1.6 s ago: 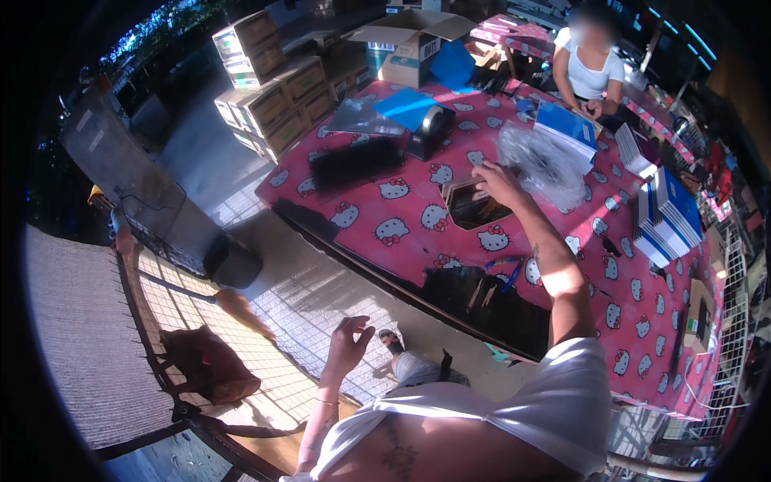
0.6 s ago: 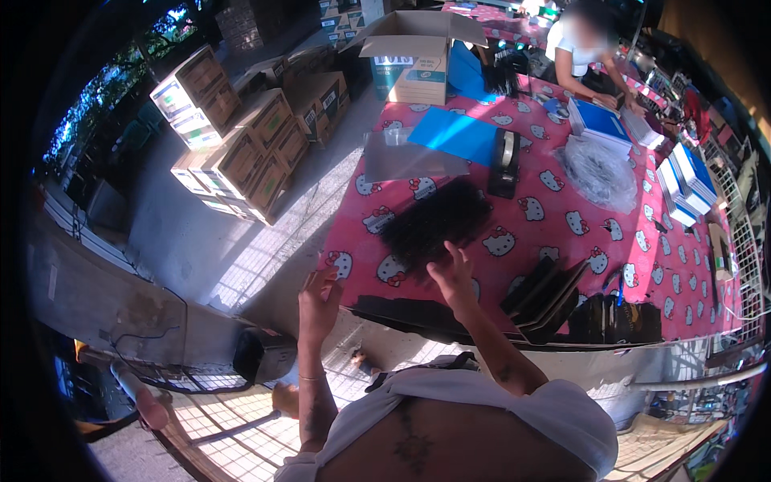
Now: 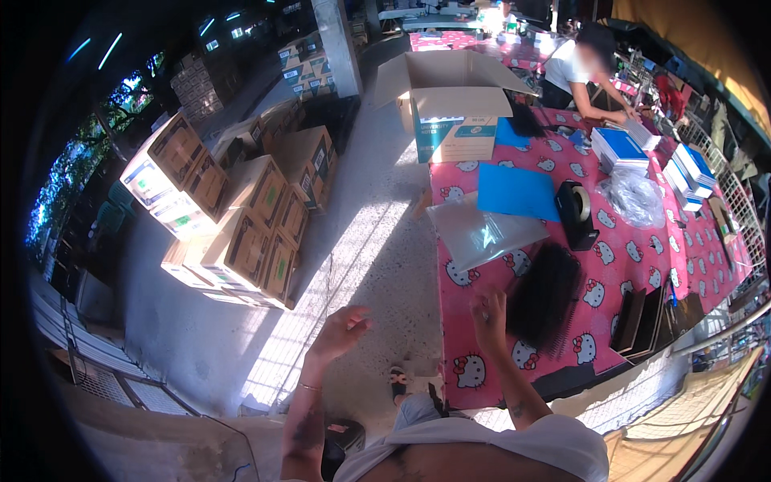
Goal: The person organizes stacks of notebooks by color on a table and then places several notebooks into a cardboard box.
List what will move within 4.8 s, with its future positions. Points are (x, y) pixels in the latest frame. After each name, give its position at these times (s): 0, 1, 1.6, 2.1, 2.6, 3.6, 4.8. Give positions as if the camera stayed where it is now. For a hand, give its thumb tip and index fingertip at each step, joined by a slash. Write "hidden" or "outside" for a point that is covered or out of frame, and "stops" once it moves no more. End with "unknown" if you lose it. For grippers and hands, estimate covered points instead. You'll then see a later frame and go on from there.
large open cardboard box: (455, 111) (455, 111) (459, 93) (453, 93) (452, 92) (446, 93) (444, 93)
stack of blue notebooks: hidden (423, 75) (459, 149) (459, 137) (464, 143) (452, 136) (456, 132)
left hand: (370, 324)/(366, 312) (386, 96)/(398, 86) (412, 113)/(419, 102) (413, 112)/(418, 101) (414, 112)/(418, 100) (412, 109)/(414, 103) (411, 108)/(418, 98)
right hand: (473, 305)/(478, 292) (437, 61)/(447, 54) (450, 132)/(448, 141) (446, 126)/(448, 134) (453, 126)/(458, 134) (444, 118)/(446, 126) (446, 117)/(448, 127)

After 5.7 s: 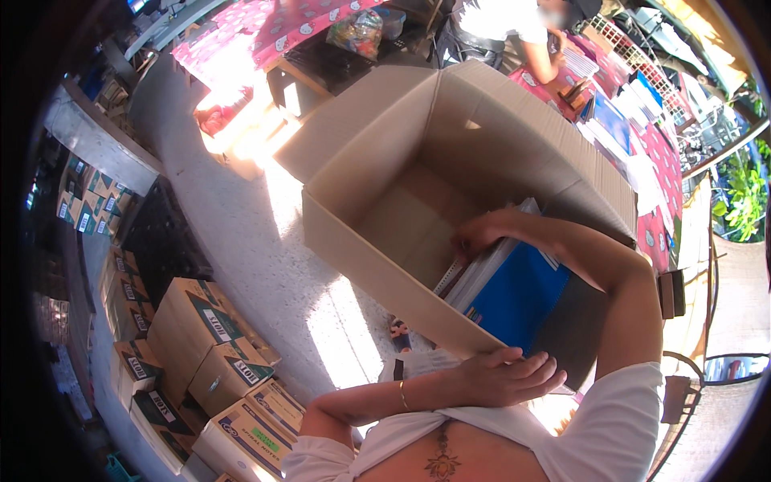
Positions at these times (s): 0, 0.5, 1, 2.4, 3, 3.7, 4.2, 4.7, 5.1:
large open cardboard box: (464, 223) (466, 215) (466, 216) (455, 237) stops
stack of blue notebooks: (512, 287) (517, 281) (523, 284) (532, 284) (539, 287) (540, 290) (520, 280) (532, 285) (683, 297)
stack of orange notebooks: hidden hidden hidden (494, 259) (496, 259) (491, 262) (476, 264) stops
left hand: (542, 386)/(561, 372) (541, 376)/(561, 367) (540, 382)/(560, 367) (479, 286)/(477, 293) (485, 287)/(473, 291) (486, 285)/(473, 288) (520, 239)/(511, 258) (515, 267)/(511, 257) (667, 280)/(675, 168)
right hand: (463, 267)/(461, 257) (467, 267)/(463, 267) (477, 282)/(478, 275) (513, 290)/(497, 279) (521, 293)/(502, 280) (525, 294)/(508, 281) (557, 265)/(546, 243) (599, 295)/(599, 269) (642, 325)/(653, 270)

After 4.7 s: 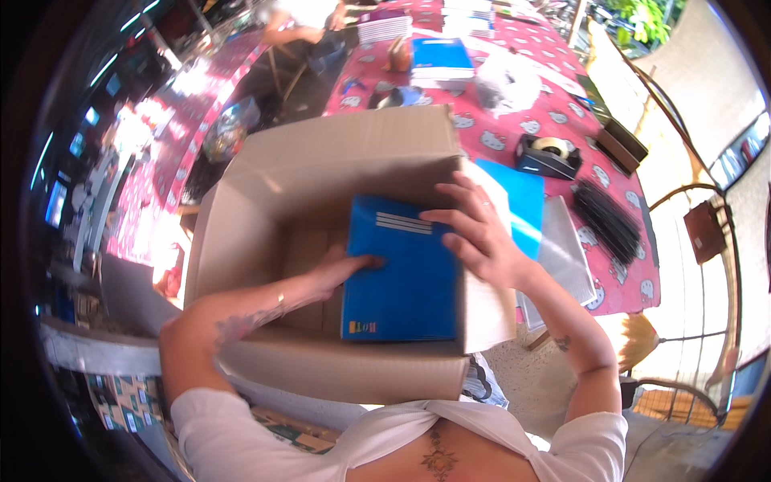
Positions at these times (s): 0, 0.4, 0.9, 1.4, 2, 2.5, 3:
stack of blue notebooks: (400, 270) (444, 201) (619, 107) (590, 93) (557, 121) (554, 113) (584, 108)
left hand: (380, 264)/(384, 254) (332, 231)/(280, 121) (586, 64)/(561, 59) (583, 80)/(570, 81) (543, 101)/(528, 99) (433, 20)/(416, 16) (347, 279)/(320, 267)
right hand: (447, 240)/(430, 217) (505, 241)/(494, 168) (629, 131)/(585, 118) (617, 103)/(610, 99) (575, 125)/(572, 126) (573, 94)/(571, 98) (458, 297)/(432, 283)

